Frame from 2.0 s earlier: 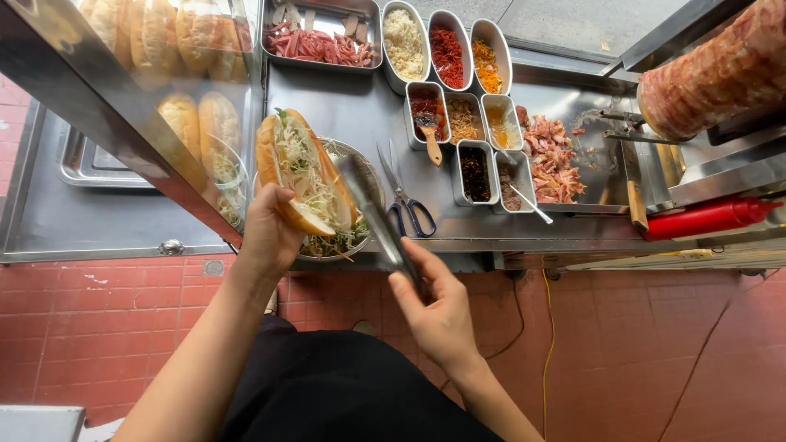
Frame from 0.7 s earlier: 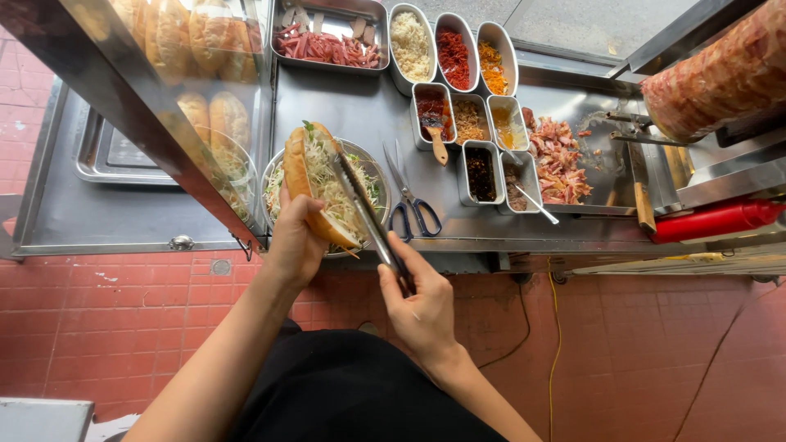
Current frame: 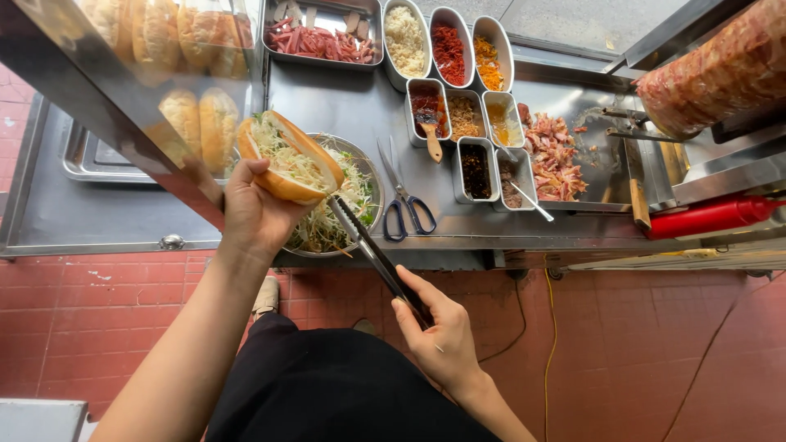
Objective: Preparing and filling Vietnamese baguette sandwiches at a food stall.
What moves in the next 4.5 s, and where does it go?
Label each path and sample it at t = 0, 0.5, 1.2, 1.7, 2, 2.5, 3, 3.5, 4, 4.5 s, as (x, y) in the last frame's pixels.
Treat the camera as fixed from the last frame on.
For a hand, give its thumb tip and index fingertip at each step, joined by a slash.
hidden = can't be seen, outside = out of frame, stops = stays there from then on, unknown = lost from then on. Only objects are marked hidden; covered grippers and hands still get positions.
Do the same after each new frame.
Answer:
baguette roll: (289, 157) (298, 166) (321, 170) (328, 172) (324, 176) (319, 223) (337, 232) (330, 235) (350, 241) (397, 231)
metal tongs: (378, 260) (373, 228) (357, 231) (358, 200) (358, 202) (349, 191) stops
blue-handled scissors: (402, 196) (402, 196) (402, 196) (402, 196) (402, 196) (402, 196) (402, 196) (409, 206) (399, 222) (395, 244)
left hand: (265, 160)/(286, 136) (291, 181)/(301, 149) (297, 178)/(303, 146) (312, 190)/(300, 148) (311, 194)/(299, 154) (227, 214)/(318, 202) (263, 212)/(335, 202) (241, 213)/(325, 205) (257, 225)/(331, 222) (326, 218)/(358, 219)
right hand: (395, 304)/(401, 267) (389, 280)/(396, 243) (374, 277)/(379, 239) (370, 247)/(379, 212) (374, 253)/(385, 216) (352, 221)/(367, 195) (375, 211)/(382, 199) (393, 244)/(407, 225) (389, 251)/(401, 229) (404, 262)/(404, 246)

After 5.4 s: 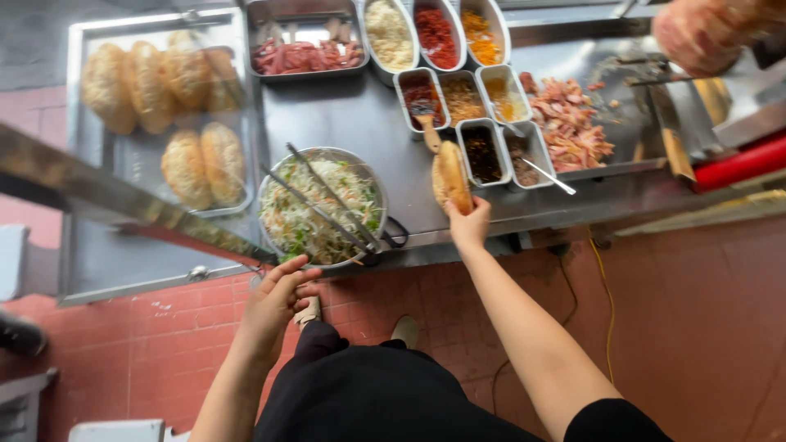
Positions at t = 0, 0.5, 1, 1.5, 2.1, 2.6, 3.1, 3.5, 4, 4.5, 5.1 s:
baguette roll: (451, 178) (411, 167) stops
baguette roll: (185, 169) (185, 169) (180, 158) (155, 207) (170, 350) (338, 200) (317, 109) (330, 100) (348, 131) (340, 130) (351, 184)
blue-handled scissors: (388, 228) (388, 228) (388, 228) (388, 228) (384, 231) (425, 252) (378, 266) (377, 257) (377, 244) (372, 246) (379, 254)
left hand: (295, 273)/(304, 260) (173, 214)/(179, 213) (188, 179)/(187, 184) (176, 209)/(170, 206) (108, 347)/(192, 317) (315, 180)/(354, 181) (275, 88)/(331, 97) (290, 79)/(349, 94) (313, 120)/(366, 124) (305, 128)/(361, 128) (319, 132)/(358, 141)
right hand: (447, 201)/(473, 195) (418, 229)/(423, 218) (416, 246)/(413, 240) (398, 247)/(396, 241) (381, 245)/(389, 221) (435, 286)/(438, 271) (393, 285)/(380, 299) (387, 274)/(378, 291) (378, 256)/(378, 271) (372, 258)/(370, 274) (396, 269)/(373, 287)

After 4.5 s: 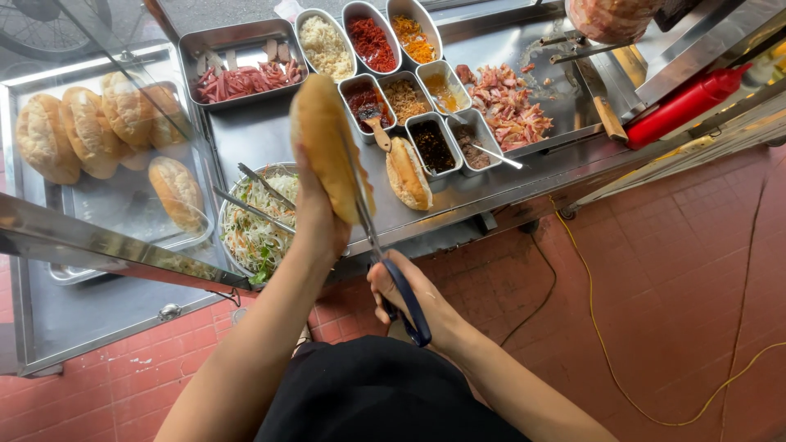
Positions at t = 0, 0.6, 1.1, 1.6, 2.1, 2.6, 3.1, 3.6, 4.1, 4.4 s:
baguette roll: (329, 149) (346, 199) (339, 215) (285, 241) (317, 270) (362, 242) (379, 244) (379, 259) (362, 263) (350, 278)
blue-handled scissors: (378, 254) (387, 261) (394, 254) (408, 238) (385, 213) stops
left hand: (294, 151)/(345, 146) (307, 153)/(344, 158) (337, 180)/(350, 181) (231, 206)/(273, 199) (295, 251)/(317, 243) (359, 243)/(345, 217) (365, 257)/(361, 225) (374, 262)/(357, 227) (348, 260)/(345, 239) (328, 305)/(342, 268)
right hand: (377, 266)/(374, 283) (402, 273)/(379, 295) (400, 266)/(400, 298) (401, 249)/(424, 265) (394, 220)/(400, 209) (367, 274)/(372, 204) (388, 236)/(387, 213) (377, 244)/(384, 220) (378, 253)/(379, 227) (377, 249)/(367, 239)

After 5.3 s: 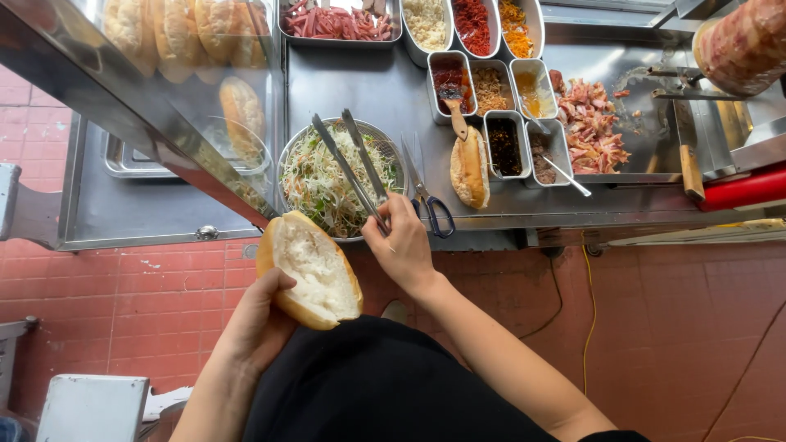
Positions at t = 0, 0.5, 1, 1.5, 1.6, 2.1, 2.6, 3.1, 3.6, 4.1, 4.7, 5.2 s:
baguette roll: (309, 270) (314, 272) (321, 270) (326, 266) (329, 265) (329, 250) (320, 205) (320, 178) (319, 179) (318, 175) (337, 189) (338, 198)
metal tongs: (357, 169) (343, 195) (342, 211) (365, 204) (374, 201) (362, 207) (372, 201) (370, 221) (348, 219) (363, 221) (383, 208) (390, 210)
left hand: (289, 279)/(308, 263) (297, 281)/(312, 266) (305, 279)/(320, 264) (312, 272)/(326, 257) (314, 272)/(329, 255) (313, 252)/(328, 239) (303, 194)/(320, 187) (304, 189)/(319, 162) (297, 191)/(322, 163) (305, 186)/(325, 161) (323, 208)/(320, 165) (326, 218)/(312, 162)
right hand: (370, 219)/(382, 200) (355, 238)/(373, 203) (359, 243)/(366, 212) (376, 242)/(393, 208) (380, 236)/(399, 206) (380, 239)/(388, 208) (391, 241)/(401, 205) (389, 258)/(399, 223) (386, 270)/(397, 222) (396, 273)/(404, 231) (407, 257)/(416, 221) (412, 253)/(410, 224)

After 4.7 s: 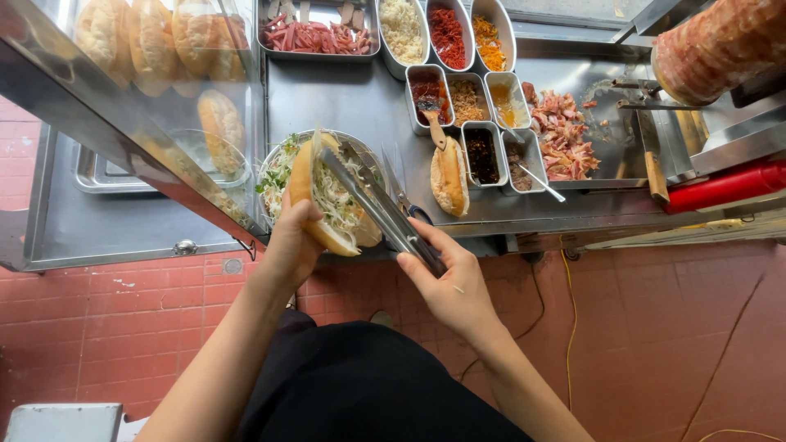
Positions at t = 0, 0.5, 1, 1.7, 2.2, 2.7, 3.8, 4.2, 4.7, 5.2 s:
baguette roll: (329, 194) (332, 203) (323, 195) (316, 192) (324, 188) (318, 194) (312, 240) (352, 222) (432, 197) (408, 173)
metal tongs: (381, 209) (385, 210) (396, 195) (373, 235) (375, 227) (374, 215) (311, 191) (329, 186) stops
left hand: (316, 213)/(312, 171) (320, 223)/(303, 168) (303, 209)/(311, 173) (294, 204)/(319, 173) (278, 184)/(324, 166) (280, 195)/(309, 173) (264, 239)/(312, 235) (317, 233)/(330, 221) (325, 247)/(331, 226) (294, 268)/(298, 247)
right hand: (402, 258)/(409, 222) (407, 253)/(404, 226) (423, 251)/(423, 216) (409, 279)/(412, 235) (395, 273)/(405, 235) (397, 261)/(405, 223) (327, 225)/(342, 193) (339, 284)/(350, 233) (416, 225)/(429, 216) (394, 202)/(408, 194)

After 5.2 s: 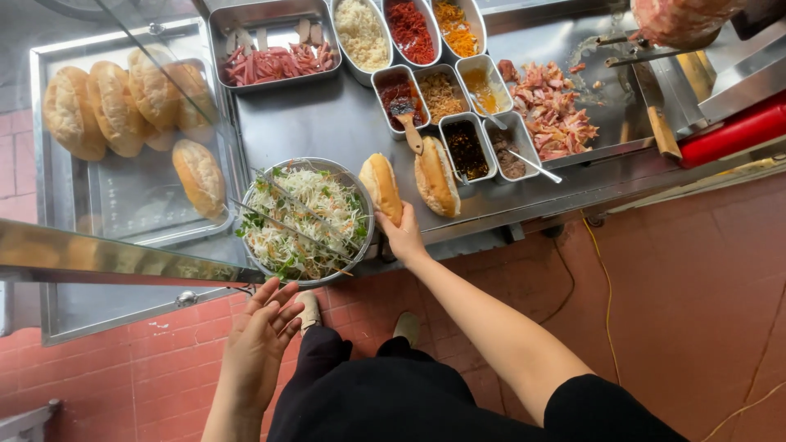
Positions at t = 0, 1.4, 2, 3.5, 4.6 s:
baguette roll: (199, 179) (203, 164) (86, 290) (288, 136) (298, 155)
blue-handled scissors: (379, 233) (359, 203) (357, 239) outside hidden
left hand: (271, 308)/(276, 282) (222, 174)/(216, 190) (73, 302)/(65, 276) (245, 112)/(292, 110) (242, 141)/(306, 127)
right hand: (378, 213)/(393, 201) (374, 245)/(377, 234) (362, 247)/(379, 222) (387, 365)/(362, 349) (349, 316)/(358, 328)

